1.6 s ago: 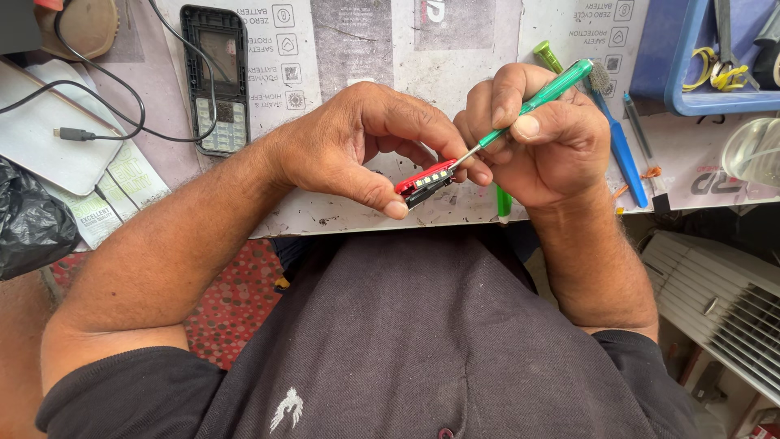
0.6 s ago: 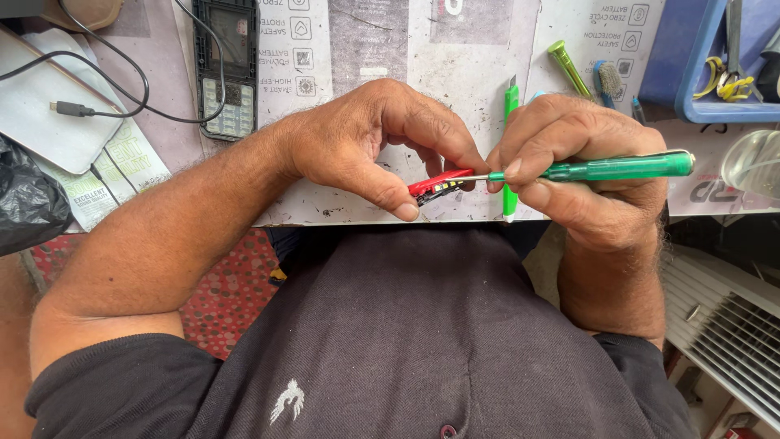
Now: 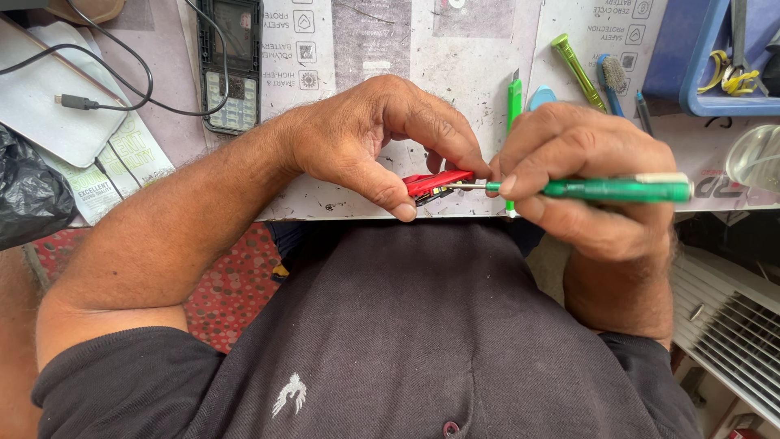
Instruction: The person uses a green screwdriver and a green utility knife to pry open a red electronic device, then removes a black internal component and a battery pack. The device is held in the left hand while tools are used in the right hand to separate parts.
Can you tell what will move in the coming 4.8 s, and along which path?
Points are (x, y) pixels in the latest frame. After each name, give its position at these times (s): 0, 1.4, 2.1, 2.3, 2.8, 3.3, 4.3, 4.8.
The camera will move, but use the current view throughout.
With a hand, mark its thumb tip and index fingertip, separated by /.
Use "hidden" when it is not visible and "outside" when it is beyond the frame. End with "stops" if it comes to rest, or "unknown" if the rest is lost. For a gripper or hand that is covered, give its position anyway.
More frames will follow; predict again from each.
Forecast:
red mobile phone body: (436, 185) (456, 179) (461, 185) (462, 181) (464, 181) (465, 181) stops
green tester screwdriver: (575, 189) (588, 210) (601, 154) (603, 189) (603, 179) (605, 176) (603, 134) (597, 122)
left hand: (404, 227)/(470, 177) (429, 219)/(484, 167) (432, 225)/(489, 174) (439, 221)/(492, 170) (439, 223)/(491, 172) (442, 222)/(501, 170) stops
right hand: (526, 201)/(514, 182) (530, 217)/(532, 192) (540, 175)/(541, 162) (538, 197)/(535, 179) (542, 194)/(541, 176) (542, 189)/(540, 172) (547, 167)/(547, 150) (546, 161)/(547, 152)

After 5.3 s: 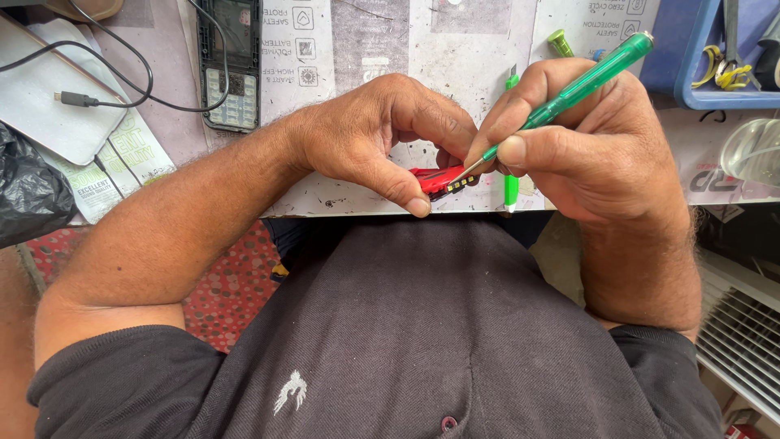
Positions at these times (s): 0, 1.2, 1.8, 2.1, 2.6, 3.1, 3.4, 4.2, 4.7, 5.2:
green tester screwdriver: (553, 109) (594, 195) (588, 133) (596, 167) (598, 160) (593, 151) (594, 199) (592, 165) (587, 136) (576, 118)
right hand: (513, 149)/(510, 146) (525, 191)/(532, 173) (527, 163)/(538, 156) (526, 170)/(533, 159) (529, 175)/(538, 162) (532, 179)/(542, 164) (526, 199)/(535, 185) (527, 181)/(539, 165) (524, 171)/(537, 153) (523, 162)/(530, 152)

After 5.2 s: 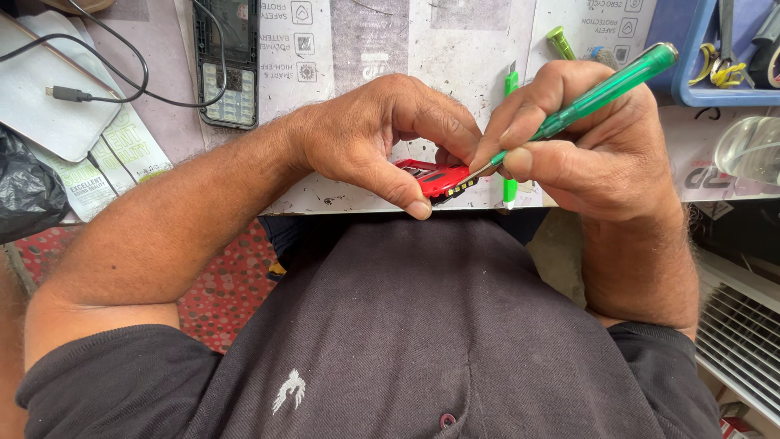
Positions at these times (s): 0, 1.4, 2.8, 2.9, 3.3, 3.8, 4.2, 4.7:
red mobile phone body: (438, 179) (437, 178) (468, 145) (471, 144) (472, 141) (471, 148) stops
green tester screwdriver: (568, 115) (578, 144) (584, 214) (569, 208) (555, 210) (556, 194) (550, 195) (551, 189)
left hand: (422, 223)/(476, 169) (421, 218)/(478, 167) (433, 198)/(496, 126) (436, 197)/(500, 123) (444, 199)/(503, 120) (446, 204)/(506, 129) (447, 211)/(506, 140) (449, 212)/(505, 138)
right hand: (516, 159)/(523, 149) (523, 173)/(532, 157) (490, 174)/(533, 128) (479, 170)/(525, 126) (480, 147)/(518, 122) (484, 156)/(514, 138) (492, 167)/(514, 144) (494, 156)/(519, 145)

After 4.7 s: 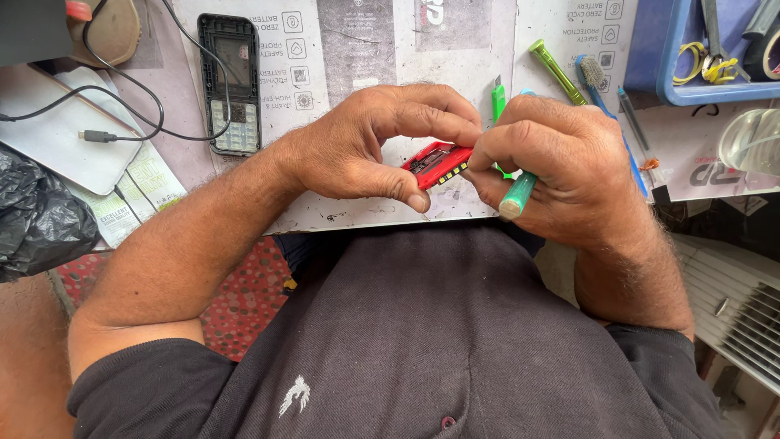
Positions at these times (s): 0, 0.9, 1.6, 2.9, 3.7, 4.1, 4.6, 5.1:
red mobile phone body: (438, 165) (414, 161) (426, 149) (422, 163) stops
green tester screwdriver: (518, 194) (573, 126) (540, 125) (482, 153) (472, 187) (472, 189) (485, 183) (478, 193)
left hand: (424, 222)/(470, 149) (377, 132)/(455, 92) (392, 147)/(452, 89) (421, 152)/(466, 116) (428, 173)/(473, 119) (431, 174)/(472, 123) (429, 169)/(468, 124) (434, 174)/(472, 120)
right hand: (464, 167)/(481, 156) (515, 133)/(503, 114) (464, 128)/(480, 122) (453, 112)/(468, 100) (447, 133)/(463, 112) (455, 128)/(468, 113) (467, 117)/(470, 110) (463, 128)/(463, 112)

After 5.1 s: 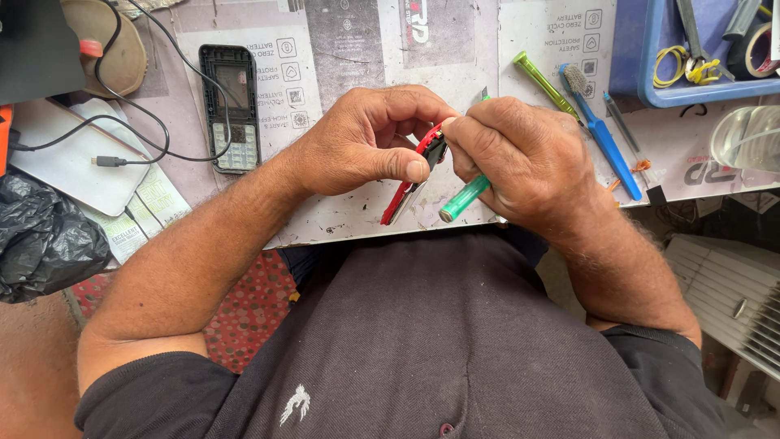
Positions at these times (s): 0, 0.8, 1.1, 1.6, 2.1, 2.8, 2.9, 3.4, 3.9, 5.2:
green tester screwdriver: (467, 196) (457, 204) (459, 203) (460, 204) (461, 203) (460, 203) (464, 206) (610, 197) (557, 184) (545, 144)
left hand: (423, 179)/(460, 127) (432, 183)/(455, 133) (431, 183)/(456, 132) (432, 179)/(457, 132) (432, 179)/(460, 135) (426, 178)/(461, 134) (423, 179)/(459, 133) (412, 223)/(455, 165) (410, 223)/(453, 167) (403, 204)/(452, 159)
right hand: (450, 134)/(449, 119) (436, 143)/(448, 133) (446, 132)/(450, 130) (447, 130)/(454, 127) (450, 129)/(453, 124) (448, 127)/(450, 122) (448, 131)/(452, 119) (566, 211)/(534, 179) (514, 194)/(517, 172) (511, 160)/(505, 135)

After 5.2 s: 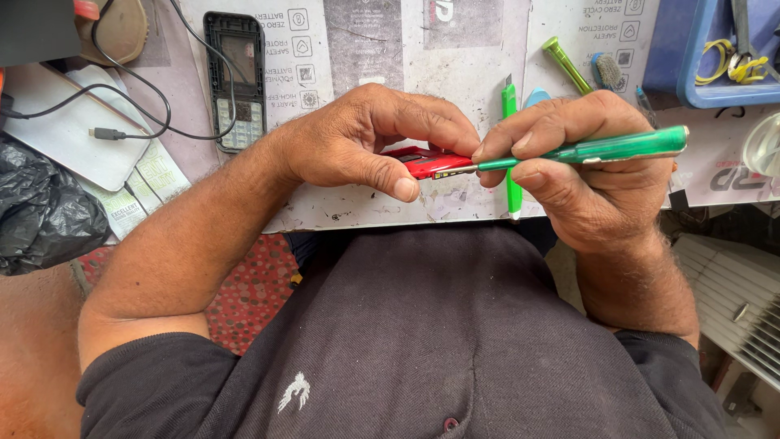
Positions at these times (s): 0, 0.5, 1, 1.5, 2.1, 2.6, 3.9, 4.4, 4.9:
red mobile phone body: (430, 163) (420, 104) (408, 85) (410, 85) (422, 97) (434, 127) (428, 121) stops
green tester screwdriver: (567, 154) (556, 126) (471, 124) (466, 123) (488, 100) (497, 97) (493, 106) (483, 101) (479, 111)
left hand: (410, 206)/(465, 158) (395, 124)/(449, 40) (388, 114)/(420, 21) (400, 114)/(422, 14) (414, 148)/(435, 44) (415, 160)/(451, 71) (427, 150)/(445, 61) (438, 153)/(436, 65) (435, 144)/(431, 58)
right hand: (528, 167)/(525, 140) (498, 127)/(512, 105) (413, 154)/(450, 99) (428, 149)/(440, 97) (415, 131)/(457, 70) (453, 95)/(466, 92) (430, 138)/(467, 71) (436, 137)/(457, 64) (434, 128)/(451, 103)

